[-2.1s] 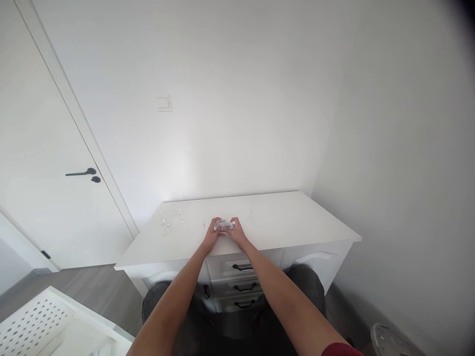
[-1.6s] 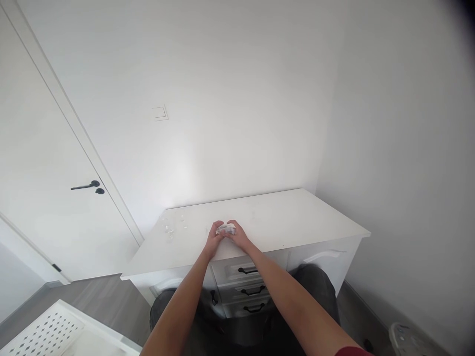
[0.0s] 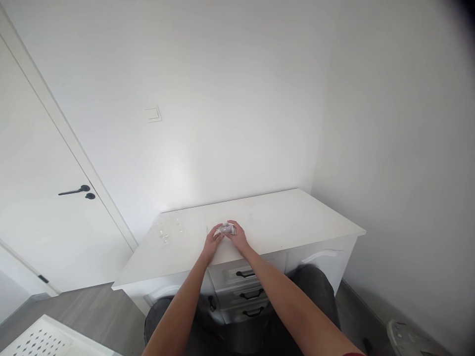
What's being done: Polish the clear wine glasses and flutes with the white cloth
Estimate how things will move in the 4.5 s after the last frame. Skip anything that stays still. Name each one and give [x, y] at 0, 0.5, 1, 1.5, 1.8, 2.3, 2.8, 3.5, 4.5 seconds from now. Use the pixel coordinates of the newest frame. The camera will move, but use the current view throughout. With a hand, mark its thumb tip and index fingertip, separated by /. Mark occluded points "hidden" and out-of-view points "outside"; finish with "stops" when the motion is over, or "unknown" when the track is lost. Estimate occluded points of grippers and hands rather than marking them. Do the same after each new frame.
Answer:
right hand: [228, 227]/[228, 223] [228, 226]/[227, 224] [226, 226]/[225, 221] [230, 225]/[231, 218] [230, 226]/[232, 217] [221, 235]/[221, 228] [221, 237]/[221, 231] [222, 238]/[222, 233] [224, 234]/[224, 228]

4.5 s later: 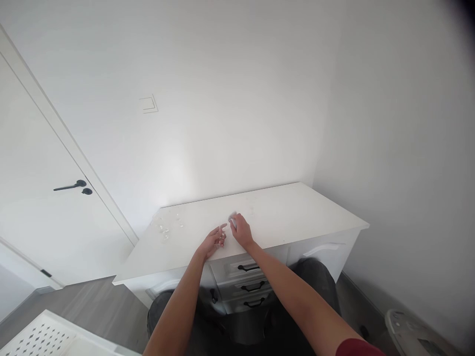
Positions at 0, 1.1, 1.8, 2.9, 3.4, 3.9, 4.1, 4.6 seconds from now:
white cloth: [232, 220] [226, 234] stops

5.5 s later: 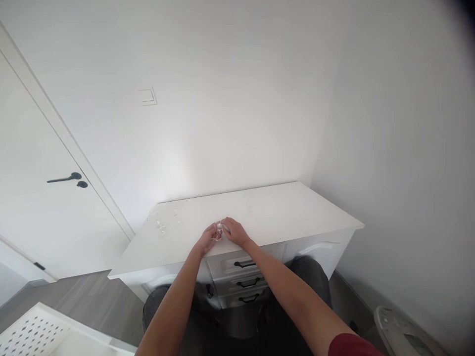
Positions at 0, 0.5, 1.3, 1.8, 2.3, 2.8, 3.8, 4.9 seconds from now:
white cloth: [224, 228] [224, 228] [226, 226] [224, 228] [224, 225] [219, 222] [225, 218] [222, 222]

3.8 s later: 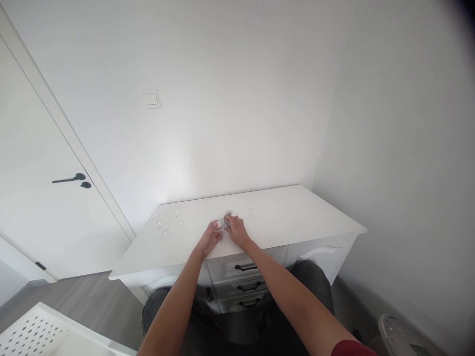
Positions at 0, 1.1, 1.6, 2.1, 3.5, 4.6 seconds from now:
clear glass flute: [220, 225] [219, 227] [218, 228] [218, 225] [216, 227] [210, 225]

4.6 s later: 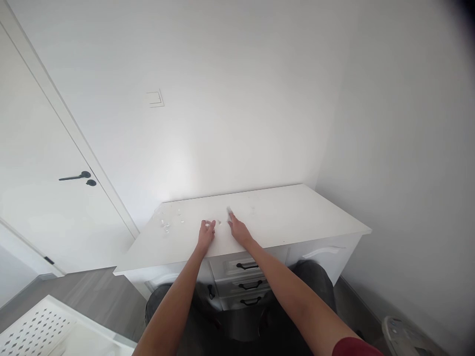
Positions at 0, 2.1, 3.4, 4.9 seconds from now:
white cloth: [230, 215] [231, 220] [230, 229] [265, 222]
right hand: [227, 225]/[229, 219] [231, 224]/[233, 219] [228, 229]/[228, 223] [267, 220]/[270, 217]

